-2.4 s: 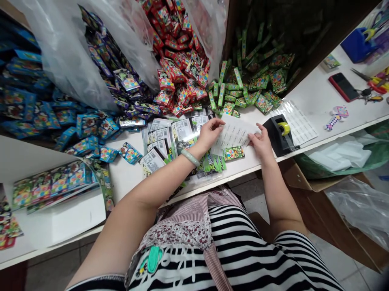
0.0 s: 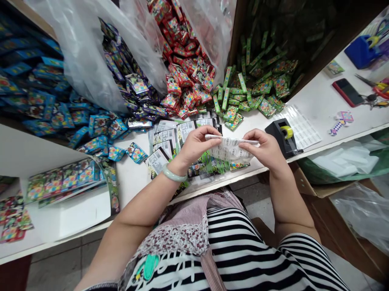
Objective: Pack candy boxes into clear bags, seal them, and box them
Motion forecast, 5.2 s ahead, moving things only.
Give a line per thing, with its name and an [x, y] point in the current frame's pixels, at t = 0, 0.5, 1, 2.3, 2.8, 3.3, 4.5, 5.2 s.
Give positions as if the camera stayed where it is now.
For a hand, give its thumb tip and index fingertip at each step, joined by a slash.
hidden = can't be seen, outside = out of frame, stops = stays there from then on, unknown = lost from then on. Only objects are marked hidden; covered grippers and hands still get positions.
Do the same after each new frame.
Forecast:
white sticker sheet: [230, 149] [223, 152] [225, 153] [224, 164] [221, 163] [221, 166] [219, 150] [218, 141]
green candy box: [239, 164] [239, 164] [239, 164] [239, 164] [239, 164] [239, 164] [239, 164] [258, 156]
left hand: [224, 141]/[220, 137] [220, 142]/[215, 140] [223, 143]/[216, 140] [224, 145]/[218, 147] [223, 146]/[218, 147] [224, 149]/[219, 152] [211, 140]/[209, 138] [209, 136]/[206, 133]
right hand: [238, 144]/[243, 143] [236, 145]/[241, 146] [239, 143]/[245, 146] [225, 145]/[226, 140] [232, 149]/[234, 143] [216, 143]/[223, 143] [242, 147]/[246, 136] [257, 164]/[255, 151]

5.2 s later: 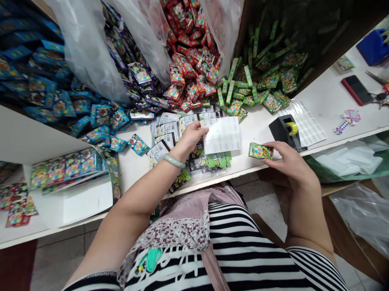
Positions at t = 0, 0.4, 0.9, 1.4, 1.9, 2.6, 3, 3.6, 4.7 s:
white sticker sheet: [221, 135] [238, 147] [240, 140] [237, 142] [200, 150] stops
green candy box: [261, 151] [246, 147] [248, 149] stops
clear bag with printed card: [160, 156] [160, 156] [160, 156] [160, 156] [167, 166] [144, 193] [150, 188] [160, 183] [170, 156]
left hand: [211, 130]/[209, 127] [231, 140]/[230, 132] [232, 159]/[240, 152] [235, 159]/[244, 151] [151, 148]/[149, 141] [150, 171]/[153, 167] [147, 162]/[153, 162] [159, 160]/[154, 155] [152, 161]/[140, 150]
right hand: [260, 159]/[258, 147] [247, 153]/[248, 146] [256, 134]/[254, 132] [271, 127]/[271, 128] [185, 173]/[184, 168] [135, 163]/[149, 157] [140, 165]/[156, 157] [159, 156]/[162, 155] [247, 109]/[252, 108]

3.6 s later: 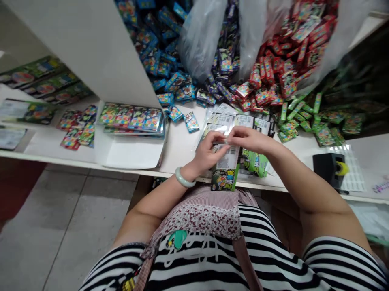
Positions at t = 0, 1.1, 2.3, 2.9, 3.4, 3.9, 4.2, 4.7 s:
clear bag with printed card: [226, 167] [216, 144] [217, 144] [223, 151] [221, 148] [221, 147] [225, 152] [226, 148]
green candy box: [288, 135] [291, 134] [253, 139] [246, 155] [251, 143] [245, 148] [246, 155] [243, 145]
left hand: [229, 146]/[224, 139] [201, 141]/[193, 127] [210, 158]/[216, 131] [214, 162]/[223, 135] [212, 163]/[220, 135] [215, 163]/[220, 133] [218, 168]/[225, 138] [219, 165]/[223, 135]
right hand: [226, 142]/[229, 142] [300, 131]/[303, 132] [249, 152]/[255, 127] [250, 165]/[239, 149] [253, 155]/[245, 135] [245, 162]/[241, 142] [246, 168]/[240, 148] [241, 150]/[238, 145]

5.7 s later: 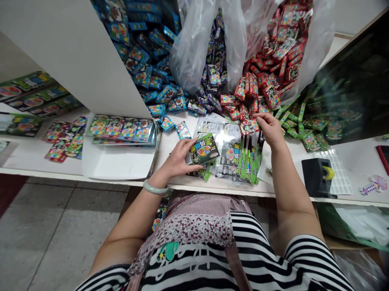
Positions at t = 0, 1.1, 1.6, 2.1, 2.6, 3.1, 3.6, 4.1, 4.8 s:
clear bag with printed card: [204, 150] [205, 155] [208, 158] [214, 161] [212, 156] [192, 152] [193, 154] [201, 155] [207, 162]
red candy box: [249, 126] [245, 157] [245, 153] [235, 161] hidden hidden hidden hidden hidden
purple candy box: hidden hidden hidden hidden hidden hidden [231, 137] [234, 150] [230, 161]
left hand: [202, 168]/[198, 139] [203, 173]/[202, 144] [204, 175]/[205, 146] [208, 179]/[213, 149] [208, 174]/[207, 144] [193, 171]/[184, 140] [194, 172]/[188, 142] [199, 173]/[196, 143] [202, 179]/[205, 149]
right hand: [256, 117]/[252, 116] [252, 167]/[249, 153] [243, 166]/[240, 142] [235, 172]/[225, 152] [229, 154]/[222, 146] [215, 105]/[214, 103] [231, 138]/[230, 136] [234, 161]/[237, 140] [236, 167]/[219, 153]

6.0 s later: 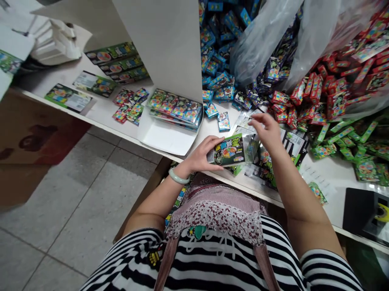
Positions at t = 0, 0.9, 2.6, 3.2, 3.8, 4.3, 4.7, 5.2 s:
clear bag with printed card: [229, 151] [228, 146] [256, 157] [255, 176] [253, 178] [257, 179] stops
blue candy box: [224, 121] [275, 138] [272, 150] [262, 156] [258, 159] [264, 159] [263, 162] hidden
left hand: [224, 171]/[227, 138] [224, 165]/[224, 134] [253, 166]/[255, 142] [249, 172]/[255, 152] [253, 156]/[250, 158] [261, 156]/[257, 155] [259, 161]/[255, 164] [256, 162]/[257, 160]
right hand: [248, 120]/[245, 117] [276, 144]/[275, 138] [272, 159]/[271, 145] [266, 169]/[263, 157] [272, 164]/[267, 162] [271, 161]/[273, 160] [270, 165]/[270, 166] [270, 167]/[267, 162]

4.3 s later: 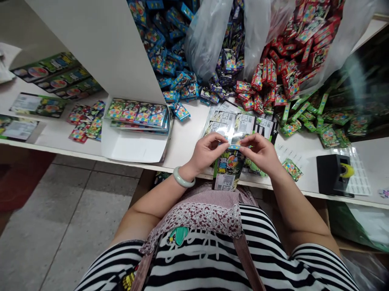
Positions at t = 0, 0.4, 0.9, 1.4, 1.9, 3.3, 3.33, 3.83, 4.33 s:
clear bag with printed card: [229, 167] [228, 169] [230, 167] [232, 166] [233, 165] [230, 166] [230, 166] [133, 104] [129, 112]
left hand: [228, 145]/[226, 145] [227, 150]/[224, 154] [226, 152]/[227, 150] [227, 146]/[225, 144] [228, 146]/[226, 144] [236, 152]/[233, 145] [236, 155]/[233, 147] [121, 118]/[120, 103] [185, 140]/[179, 120]
right hand: [239, 148]/[242, 146] [238, 151]/[240, 152] [241, 153]/[238, 150] [302, 158]/[300, 156] [302, 160]/[302, 161] [234, 146]/[238, 144] [234, 147]/[238, 144] [238, 137]/[238, 135] [228, 128]/[227, 124]

